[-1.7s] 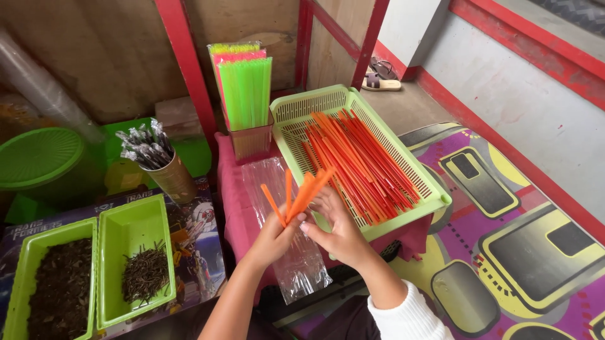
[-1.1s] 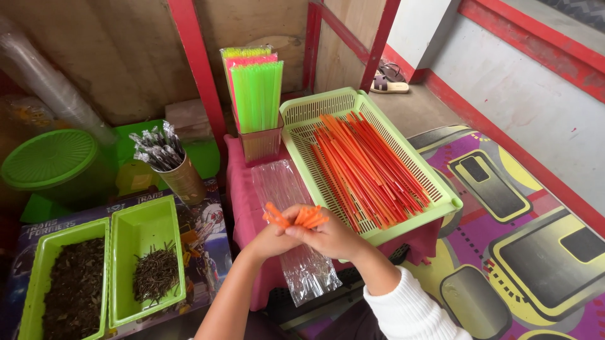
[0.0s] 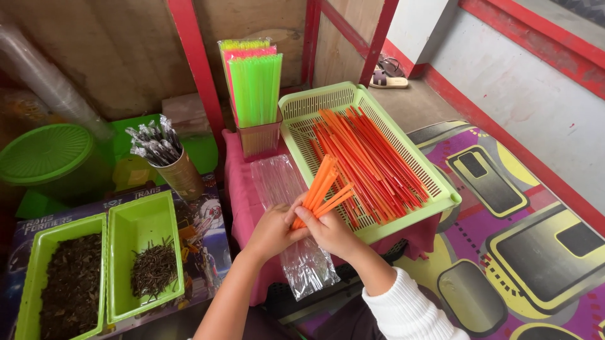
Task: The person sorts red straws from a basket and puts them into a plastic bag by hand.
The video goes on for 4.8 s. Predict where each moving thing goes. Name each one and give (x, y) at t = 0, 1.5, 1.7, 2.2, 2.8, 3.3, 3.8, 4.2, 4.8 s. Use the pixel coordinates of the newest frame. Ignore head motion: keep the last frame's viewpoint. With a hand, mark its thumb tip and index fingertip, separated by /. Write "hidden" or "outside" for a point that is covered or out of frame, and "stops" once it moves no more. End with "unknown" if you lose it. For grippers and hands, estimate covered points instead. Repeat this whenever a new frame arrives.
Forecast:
bunch of orange straws: (317, 196) (318, 194) (356, 167) (331, 241) (380, 194) (349, 195) (339, 200) (335, 206) (362, 220)
clear plastic bag: (291, 229) (296, 219) (301, 174) (285, 191) (263, 198) (272, 213) (259, 221) (262, 198) (253, 194)
left hand: (314, 236)/(300, 225) (301, 234)/(292, 228) (310, 240)/(299, 212) (238, 191)/(300, 192) (234, 196)/(237, 192) (304, 225)/(296, 220) (325, 235)/(313, 223) (294, 222)/(295, 223) (287, 209)/(292, 200)
right hand: (292, 211)/(287, 212) (337, 195)/(334, 189) (359, 177)/(356, 176) (327, 219)/(324, 218) (354, 211)/(351, 204) (325, 217)/(332, 198) (320, 219)/(322, 195) (329, 222)/(329, 214) (368, 230)/(354, 213)

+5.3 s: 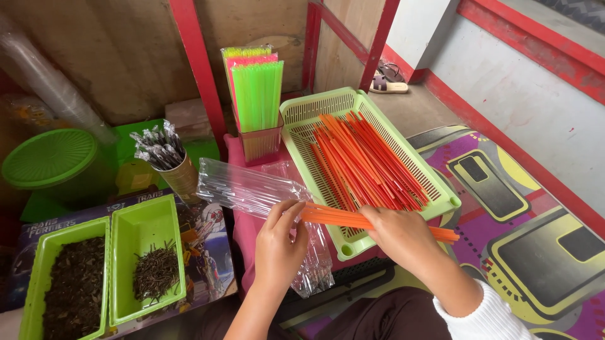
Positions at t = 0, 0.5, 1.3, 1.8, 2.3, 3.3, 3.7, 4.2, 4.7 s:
bunch of orange straws: (369, 222) (382, 219) (357, 221) (327, 231) (302, 232) (303, 233) (311, 234) (308, 227) (304, 223)
clear plastic bag: (253, 191) (258, 195) (256, 186) (240, 215) (231, 218) (251, 220) (272, 219) (288, 212) (298, 212)
left hand: (299, 222)/(304, 203) (304, 225)/(314, 207) (291, 225)/(286, 212) (287, 209)/(283, 199) (277, 212)/(281, 206) (286, 215)/(283, 213) (302, 214)/(303, 211) (330, 216)/(326, 218) (346, 220)/(350, 213)
right hand: (376, 230)/(367, 217) (375, 215)/(355, 201) (369, 222)/(337, 193) (349, 246)/(335, 207) (356, 247)/(343, 232) (370, 226)/(348, 230) (385, 257)/(358, 243) (384, 244)/(358, 242) (377, 243)/(351, 228)

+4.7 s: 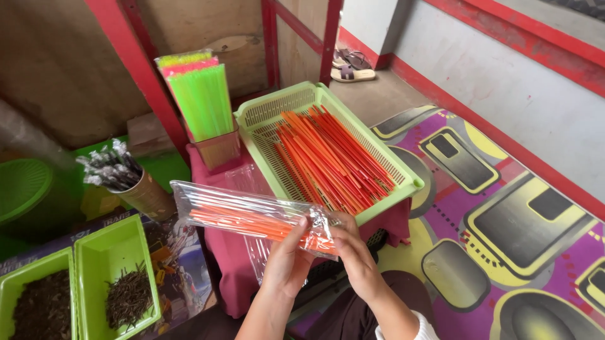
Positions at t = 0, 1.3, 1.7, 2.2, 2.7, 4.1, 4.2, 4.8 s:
bunch of orange straws: (265, 228) (294, 200) (312, 190) (306, 196) (290, 230) (246, 229) (246, 229) (261, 219)
clear plastic bag: (257, 217) (300, 202) (307, 196) (308, 201) (301, 219) (255, 213) (255, 213) (266, 199)
left hand: (307, 218)/(313, 211) (323, 220)/(325, 231) (337, 229)/(348, 243) (324, 224)/(344, 229) (285, 222)/(289, 210) (269, 228)/(272, 228) (270, 228)/(272, 232) (271, 238)/(276, 248)
right hand: (338, 238)/(313, 226) (337, 262)/(340, 253) (337, 264)/(338, 256) (339, 259)/(337, 254) (385, 230)/(378, 226) (323, 245)/(325, 231) (322, 243)/(326, 228) (322, 202)/(317, 193)

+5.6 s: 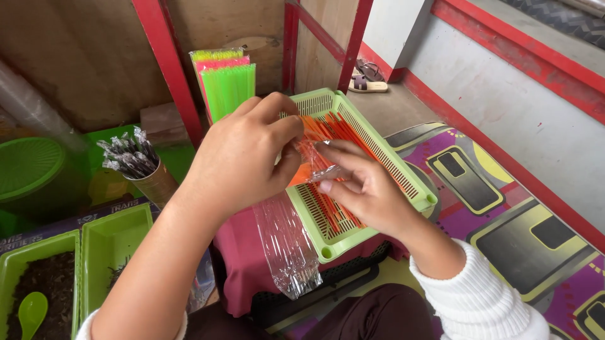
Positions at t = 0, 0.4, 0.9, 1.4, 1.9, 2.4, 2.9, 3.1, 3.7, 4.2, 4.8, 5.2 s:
bunch of orange straws: (299, 170) (316, 180) (234, 219) (247, 204) (258, 191) (260, 209) stops
clear plastic bag: (310, 161) (324, 170) (234, 181) (248, 182) (260, 183) (274, 209) (274, 219) stops
bunch of orange straws: hidden hidden hidden hidden hidden hidden (310, 175) (325, 175) (301, 189) stops
left hand: (288, 144)/(290, 143) (300, 161)/(290, 176) (190, 137)/(220, 127) (297, 182)/(303, 180) (312, 207)/(339, 198) (297, 268)/(317, 275) (311, 229)/(310, 228) (318, 204)/(308, 194) (309, 192)/(318, 187) stops
right hand: (322, 184)/(314, 146) (363, 176)/(349, 167) (337, 199)/(336, 202) (326, 193)/(335, 193) (318, 209)/(320, 208) (326, 212)/(322, 213) (317, 198)/(326, 186) (328, 190)/(331, 198) (352, 179)/(349, 175) (348, 190)/(352, 188) (344, 190)/(348, 190) (347, 188)/(355, 194)

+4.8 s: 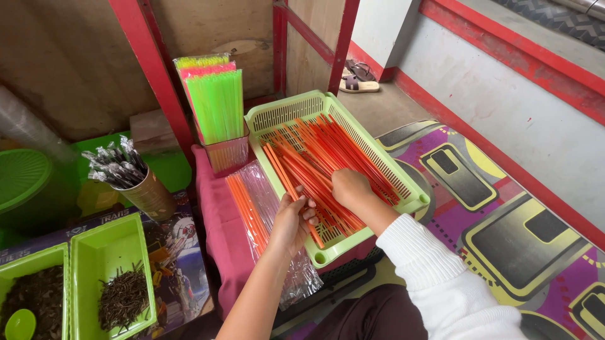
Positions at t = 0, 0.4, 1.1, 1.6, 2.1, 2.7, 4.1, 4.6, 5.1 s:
left hand: (302, 199)/(304, 189) (303, 197)/(304, 189) (288, 183)/(307, 186) (290, 187)/(304, 189) (300, 188)/(307, 194) (290, 190)/(303, 191) (299, 200)/(303, 192) (306, 195)/(310, 190) (308, 191)/(316, 189)
right hand: (335, 191)/(340, 191) (338, 189)/(346, 195) (328, 226)/(324, 225) (330, 217)/(338, 240) (333, 248)/(337, 240) (330, 185)/(332, 187) (330, 209)/(340, 215) (323, 210)/(322, 214) (317, 217)/(318, 219)

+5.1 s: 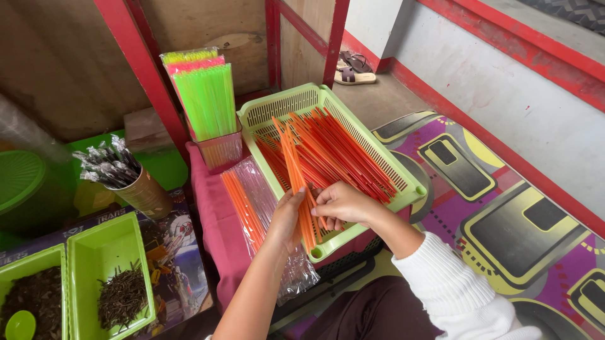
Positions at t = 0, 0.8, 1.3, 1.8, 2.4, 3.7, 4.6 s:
bunch of orange straws: (300, 187) (299, 186) (287, 193) stops
left hand: (304, 187)/(313, 185) (306, 193)/(311, 187) (293, 195)/(296, 188) (290, 196)/(294, 188) (294, 196)/(296, 190) stops
right hand: (314, 213)/(315, 215) (306, 213)/(309, 211) (321, 196)/(315, 193) (318, 199)/(319, 198) (324, 201)/(319, 188) (336, 184)/(342, 165) (316, 206)/(315, 206)

